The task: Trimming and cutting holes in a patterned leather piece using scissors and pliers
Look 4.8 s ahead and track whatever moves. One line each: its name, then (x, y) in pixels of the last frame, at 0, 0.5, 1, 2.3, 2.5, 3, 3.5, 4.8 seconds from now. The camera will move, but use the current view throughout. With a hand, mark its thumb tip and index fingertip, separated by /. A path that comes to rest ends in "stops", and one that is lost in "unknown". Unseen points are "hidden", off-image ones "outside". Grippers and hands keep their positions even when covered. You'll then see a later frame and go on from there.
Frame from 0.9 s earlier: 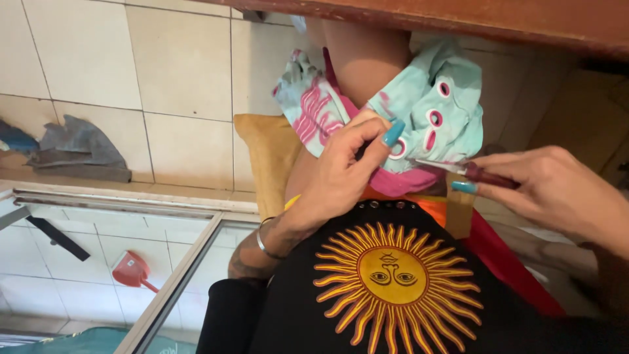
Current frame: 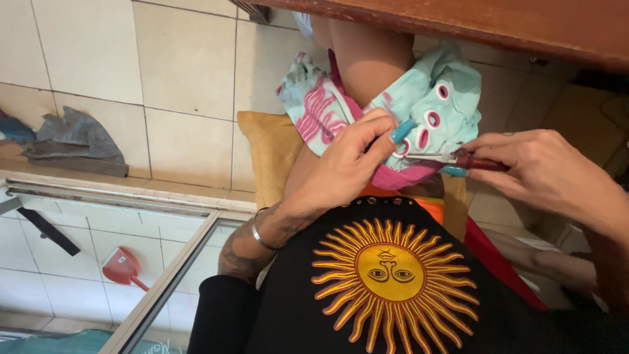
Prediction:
mint and pink patterned piece with eyelets: (403, 120) (406, 121) (423, 113) (410, 111) (410, 110) (406, 111) (408, 109) (403, 112)
red-handled needle-nose pliers: (460, 159) (460, 160) (464, 158) (507, 114) (476, 123) (479, 125) (477, 121) (470, 133)
left hand: (398, 134)/(379, 155) (400, 133)/(382, 155) (406, 127)/(401, 147) (407, 152)/(398, 151) (408, 146)/(393, 145) (403, 140)/(384, 143) (401, 140)/(383, 147) (399, 150)/(377, 152)
right hand: (469, 180)/(463, 159) (466, 173)/(468, 164) (467, 177)/(466, 162) (506, 136)/(514, 127) (496, 134)/(493, 119) (489, 134)/(504, 126) (497, 124)/(498, 106) (486, 141)/(493, 132)

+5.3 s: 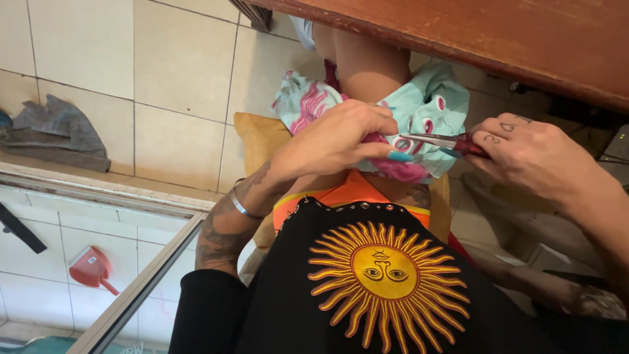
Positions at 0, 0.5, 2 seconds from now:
red-handled needle-nose pliers: (459, 144) (458, 152) (460, 183)
left hand: (393, 152)/(370, 148) (397, 165)/(389, 156) (402, 167)/(402, 160)
right hand: (469, 154)/(484, 146) (467, 163)/(469, 153) (468, 202)/(472, 187)

